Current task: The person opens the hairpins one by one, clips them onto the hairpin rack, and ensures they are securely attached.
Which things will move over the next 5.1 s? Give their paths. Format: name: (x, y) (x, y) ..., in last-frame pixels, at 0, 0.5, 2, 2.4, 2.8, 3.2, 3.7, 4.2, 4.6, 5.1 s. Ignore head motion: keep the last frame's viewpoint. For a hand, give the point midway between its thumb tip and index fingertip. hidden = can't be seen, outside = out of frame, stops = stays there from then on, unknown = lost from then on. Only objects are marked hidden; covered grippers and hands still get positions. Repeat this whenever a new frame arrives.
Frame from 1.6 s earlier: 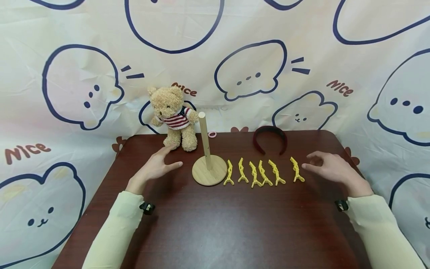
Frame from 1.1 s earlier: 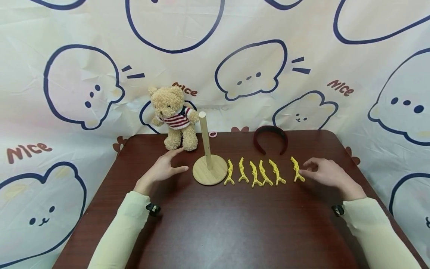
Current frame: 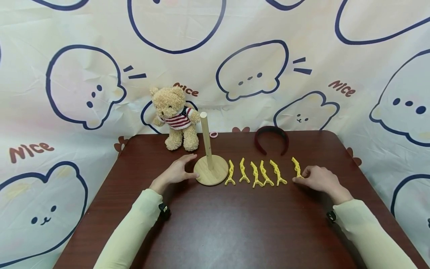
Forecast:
yellow hair clip: (298, 170) (298, 170) (298, 162) (288, 159) (275, 158) (263, 159) (250, 161) (239, 163) (232, 163) (225, 161)
left hand: (193, 164) (197, 169) (199, 170) (200, 171) unknown
right hand: (294, 180) (293, 182) (300, 172) (292, 168) (281, 166) (269, 166) (255, 166) (245, 169) (239, 169) (230, 166)

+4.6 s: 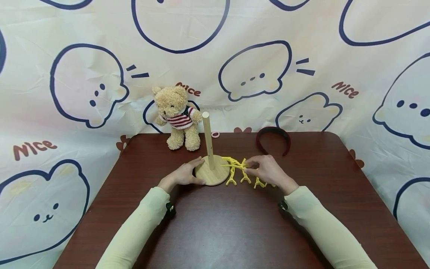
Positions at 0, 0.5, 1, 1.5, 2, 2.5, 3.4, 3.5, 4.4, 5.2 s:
yellow hair clip: (234, 163) (226, 162) (221, 161) (217, 160) stops
right hand: (240, 169) (232, 167) (225, 166) (221, 165) (222, 164) (222, 165) (225, 164) (227, 164) (250, 168) (272, 175)

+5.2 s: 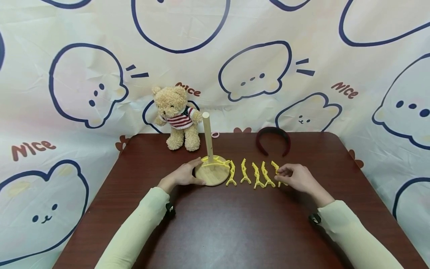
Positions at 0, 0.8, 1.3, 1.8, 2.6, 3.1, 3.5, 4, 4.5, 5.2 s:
yellow hair clip: (277, 170) (278, 172) (279, 170) (281, 169) (275, 163) (263, 158) (253, 157) (245, 156) (235, 154) (223, 154)
right hand: (272, 176) (277, 182) (280, 182) (283, 179) (279, 168) (269, 164) (260, 162) (251, 162) (241, 160) (227, 159)

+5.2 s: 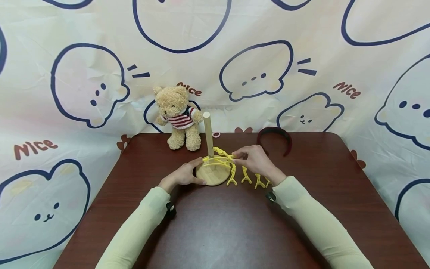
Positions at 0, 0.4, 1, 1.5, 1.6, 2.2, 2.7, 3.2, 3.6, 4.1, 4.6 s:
right hand: (228, 159) (224, 159) (222, 157) (223, 157) (223, 157) (223, 158) (228, 157) (244, 163) (255, 169) (264, 179) (269, 180)

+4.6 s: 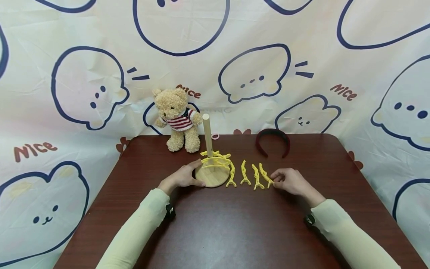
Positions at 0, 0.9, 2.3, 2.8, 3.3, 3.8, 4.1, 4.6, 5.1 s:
yellow hair clip: (265, 175) (266, 173) (267, 164) (258, 159) (245, 154) (237, 153) (233, 152) (222, 153) (214, 152)
right hand: (268, 181) (269, 183) (273, 169) (264, 163) (253, 158) (245, 157) (241, 156) (231, 155) (224, 154)

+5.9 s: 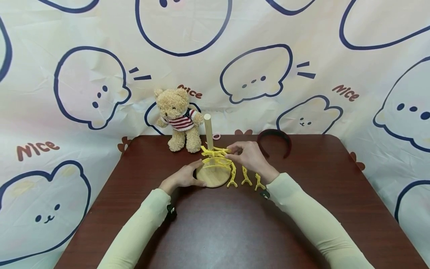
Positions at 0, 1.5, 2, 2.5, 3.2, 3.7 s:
right hand: (222, 153) (236, 159) (249, 169) (256, 182) (257, 184) (260, 186)

